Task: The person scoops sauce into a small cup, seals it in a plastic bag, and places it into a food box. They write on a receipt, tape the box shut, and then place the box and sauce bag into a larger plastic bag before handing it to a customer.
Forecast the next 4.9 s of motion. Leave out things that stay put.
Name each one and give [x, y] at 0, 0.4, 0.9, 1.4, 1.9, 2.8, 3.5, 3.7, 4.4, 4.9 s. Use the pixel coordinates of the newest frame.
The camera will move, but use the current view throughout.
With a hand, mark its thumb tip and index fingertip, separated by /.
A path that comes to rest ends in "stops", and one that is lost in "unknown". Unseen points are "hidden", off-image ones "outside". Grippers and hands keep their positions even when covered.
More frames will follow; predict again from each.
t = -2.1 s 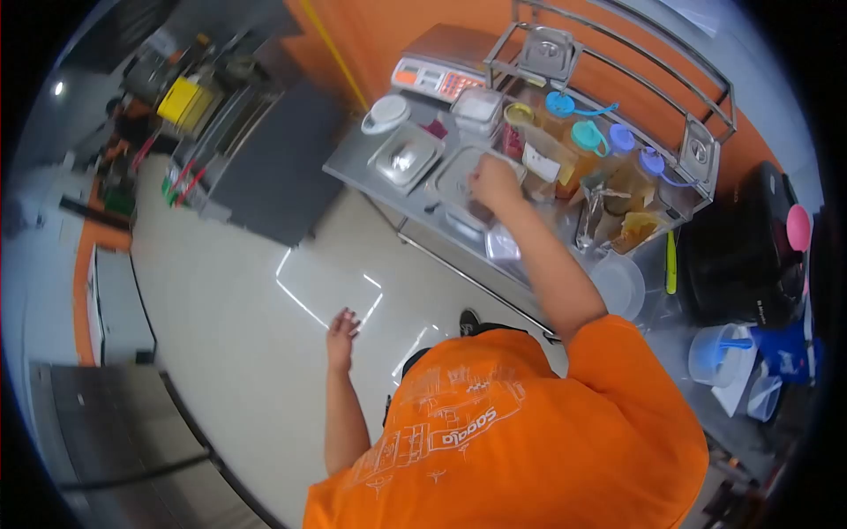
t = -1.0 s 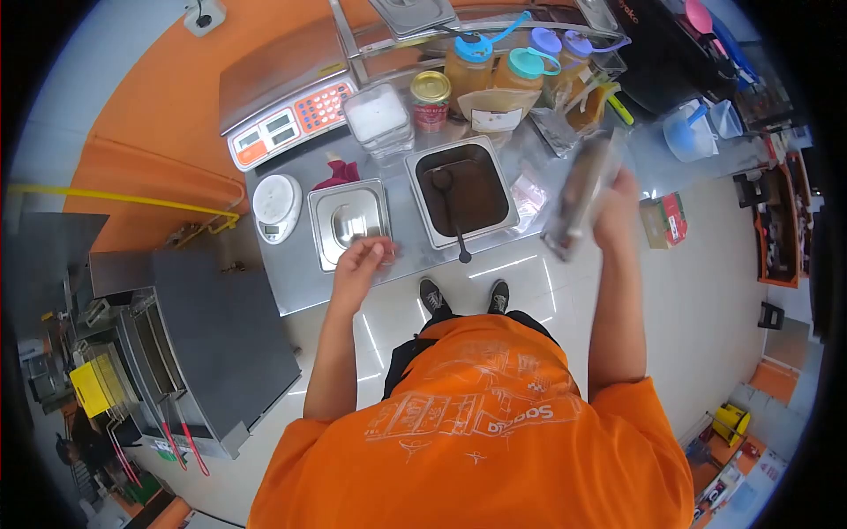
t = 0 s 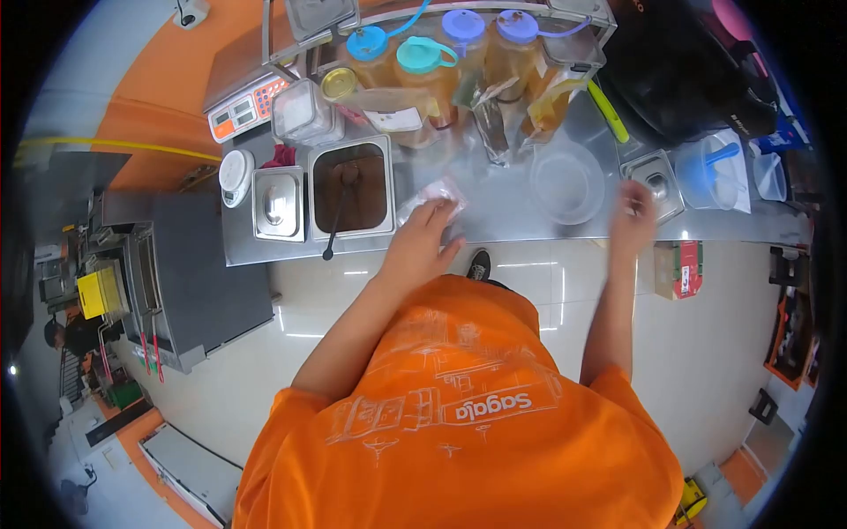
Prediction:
pack of small zip bags: [434, 202] [447, 196] [449, 198] [448, 199] [445, 206] [434, 191] [328, 225] stops
small clear zip bag: hidden hidden hidden hidden hidden [484, 179] [416, 193] [407, 197] [393, 224] [387, 244]
left hand: [457, 241]/[456, 208] [458, 218]/[438, 172] [454, 218]/[435, 169] [455, 221]/[431, 169] [453, 221]/[435, 169] [453, 212]/[437, 165] [422, 199]/[424, 200] [411, 213]/[412, 214] [411, 238]/[403, 244] [392, 255]/[392, 261]
right hand: [618, 189]/[627, 187] [464, 197]/[467, 193] [463, 197]/[466, 187] [463, 193]/[462, 188] [464, 193]/[463, 191] [486, 167]/[488, 164] [480, 280]/[483, 277] [489, 319]/[486, 313] [430, 233]/[438, 230] [394, 246]/[400, 247]

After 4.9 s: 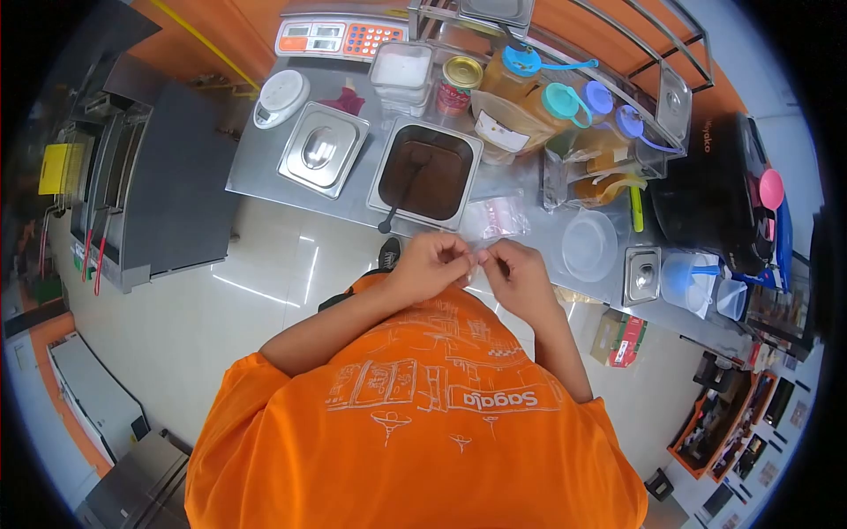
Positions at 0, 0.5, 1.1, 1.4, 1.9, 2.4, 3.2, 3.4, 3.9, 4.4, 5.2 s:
small clear zip bag: [474, 247] [475, 257] [470, 224] [482, 202] [496, 195] [487, 211] [486, 182] [469, 187] [453, 208] [423, 228] [337, 211]
left hand: [475, 259]/[470, 264] [460, 255]/[449, 253] [482, 246]/[478, 210] [474, 229]/[478, 210] [485, 211]/[482, 199] [468, 222]/[465, 208] [464, 195]/[463, 190] [458, 196]/[445, 192] [453, 243]/[453, 191] [444, 240]/[444, 210] [363, 222]/[352, 162]
right hand: [484, 253]/[485, 254] [485, 264]/[498, 264] [479, 236]/[484, 219] [498, 230]/[508, 224] [513, 213]/[514, 204] [490, 245]/[510, 236] [494, 203]/[512, 205] [478, 204]/[495, 197] [477, 202]/[501, 146] [448, 241]/[437, 227] [393, 238]/[386, 217]

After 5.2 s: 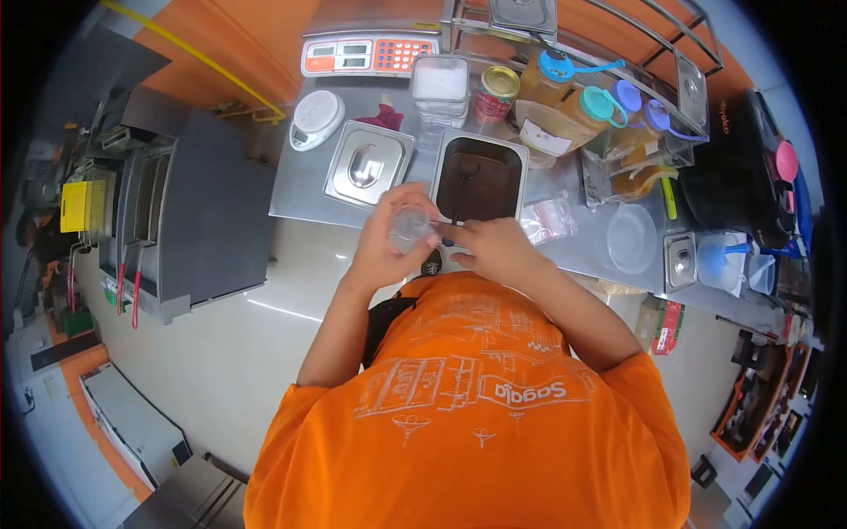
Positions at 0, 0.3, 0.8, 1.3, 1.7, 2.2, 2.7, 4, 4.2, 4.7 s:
black ladle: [463, 202] [461, 185] [500, 170] [497, 171] [490, 187] [495, 182] [504, 186] [526, 191] [534, 186] [555, 173]
small clear zip bag: [410, 229] [371, 203] [370, 165] [376, 170] [370, 176] [391, 184] [399, 187] [411, 181] [417, 177] [444, 171]
left hand: [436, 238]/[421, 180] [392, 210]/[366, 162] [385, 173]/[369, 134] [391, 177]/[384, 144] [378, 167]/[385, 151] [395, 180]/[397, 156] [404, 185]/[404, 158] [427, 194]/[411, 159] [431, 191]/[415, 155] [455, 189]/[441, 152]
right hand: [460, 250]/[451, 231] [464, 219]/[466, 204] [527, 175]/[528, 175] [515, 180]/[517, 179] [510, 188]/[509, 186] [511, 187]/[512, 183] [522, 186]/[522, 183] [563, 190]/[556, 189] [575, 188]/[568, 188] [603, 180]/[595, 177]

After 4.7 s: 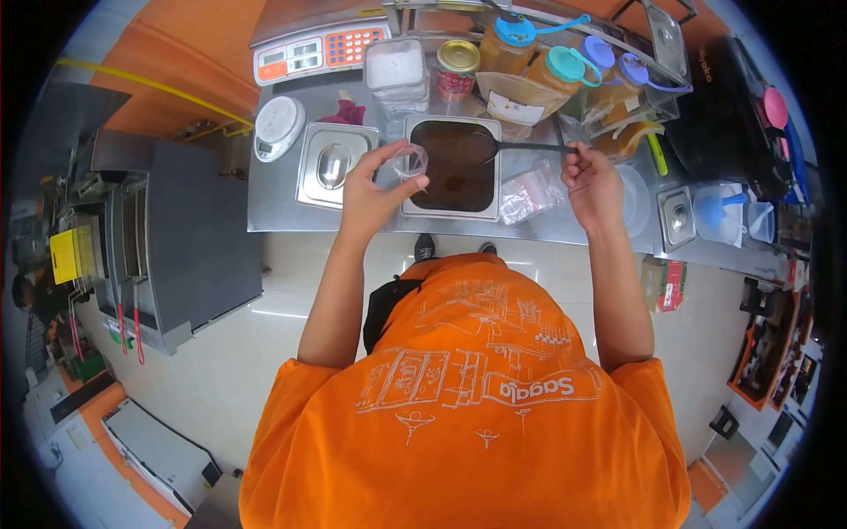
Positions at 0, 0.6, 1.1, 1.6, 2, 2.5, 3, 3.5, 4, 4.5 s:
black ladle: [528, 145] [536, 138] [535, 137] [536, 133] [527, 132] [514, 140] [487, 177] [525, 140] [462, 187] [504, 166]
small clear zip bag: [409, 161] [429, 158] [433, 157] [439, 158] [445, 156] [445, 154] [444, 150] [410, 144] [373, 150] [395, 161]
left hand: [422, 179]/[403, 141] [444, 178]/[425, 135] [447, 176]/[428, 133] [455, 178]/[436, 135] [460, 176]/[441, 134] [459, 173]/[440, 133] [459, 168]/[437, 127] [426, 163]/[398, 122] [390, 165]/[359, 125] [411, 180]/[378, 130]
right hand: [583, 145]/[573, 143] [594, 136]/[582, 135] [594, 132]/[581, 132] [600, 128]/[588, 126] [589, 120]/[579, 119] [569, 129]/[563, 129] [528, 188]/[528, 181] [580, 143]/[572, 142] [476, 188]/[474, 181] [515, 149]/[520, 132]

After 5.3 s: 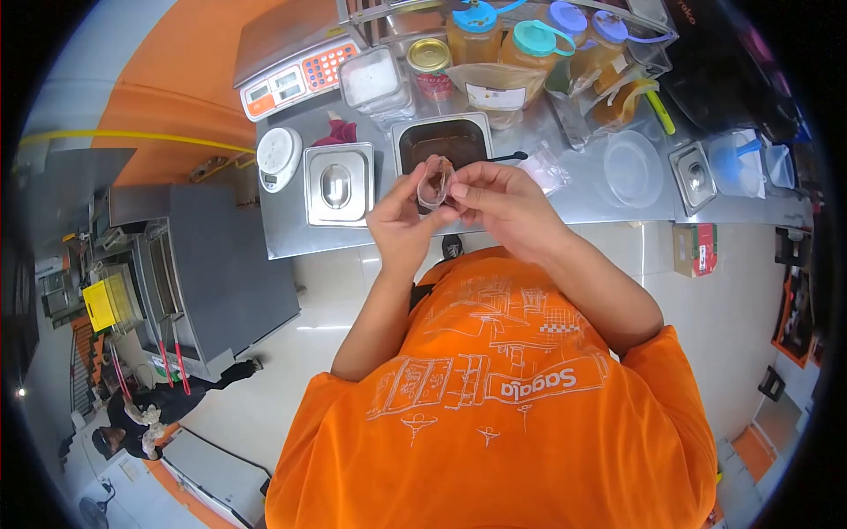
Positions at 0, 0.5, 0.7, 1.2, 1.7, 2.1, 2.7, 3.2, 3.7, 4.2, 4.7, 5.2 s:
small clear zip bag: [435, 183] [456, 189] [466, 197] [467, 182] [492, 158] [494, 159] [490, 143] [473, 110] [507, 173] [524, 245] [445, 291] [316, 310]
left hand: [445, 197]/[423, 160] [438, 190]/[439, 174] [450, 196]/[450, 185] [450, 187]/[446, 172] [475, 160]/[458, 133] [481, 127]/[441, 80] [453, 115]/[447, 104] [436, 92]/[433, 85] [480, 160]/[477, 154] [510, 240]/[515, 237] [429, 291]/[433, 286] [300, 321]/[305, 318]
right hand: [460, 184]/[450, 181] [471, 192]/[469, 184] [476, 193]/[479, 187] [486, 177]/[493, 172] [498, 156]/[499, 117] [522, 138]/[509, 120] [530, 117]/[536, 90] [513, 88]/[540, 61] [527, 166]/[543, 148] [533, 230]/[545, 229] [454, 277]/[447, 269] [332, 290]/[333, 268]

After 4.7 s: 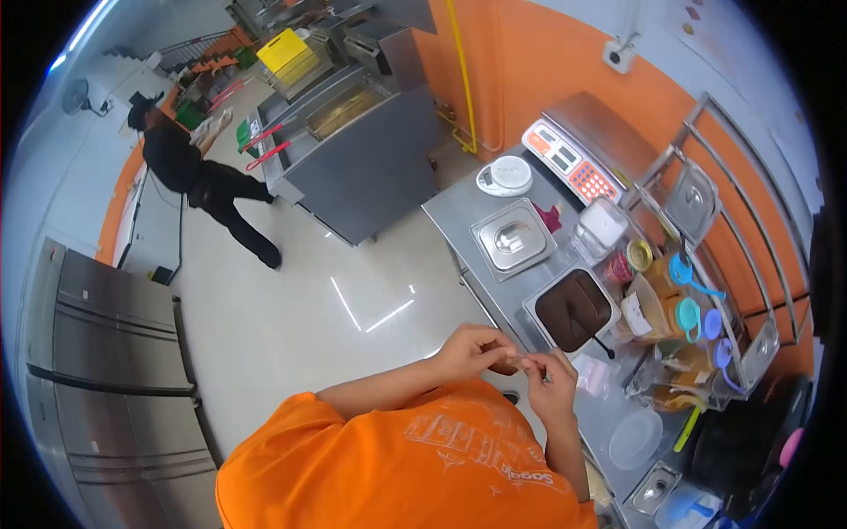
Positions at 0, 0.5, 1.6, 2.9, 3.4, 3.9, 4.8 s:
square steel pan lid: [513, 238] [513, 238] [612, 254] [580, 301] [576, 314] [574, 315] [750, 123]
steel pan of brown sauce: [573, 309] [573, 309] [573, 309] [573, 309] [572, 314] [568, 316] [738, 138]
black ladle: [592, 333] [592, 333] [592, 333] [592, 333] [557, 363] [541, 358] hidden
small clear zip bag: [513, 360] [427, 270] [440, 225] [522, 286] [522, 271] [510, 264] [484, 227]
left hand: [512, 349]/[512, 350] [410, 260]/[413, 263] [436, 208]/[440, 216] [534, 264]/[532, 273] [529, 246]/[527, 255] [515, 238]/[514, 247] [478, 202]/[480, 212]
right hand: [525, 360]/[529, 353] [456, 277]/[471, 270] [607, 296]/[609, 272] [569, 340]/[606, 336] [590, 338]/[601, 335] [587, 331]/[596, 325] [770, 146]/[768, 144]

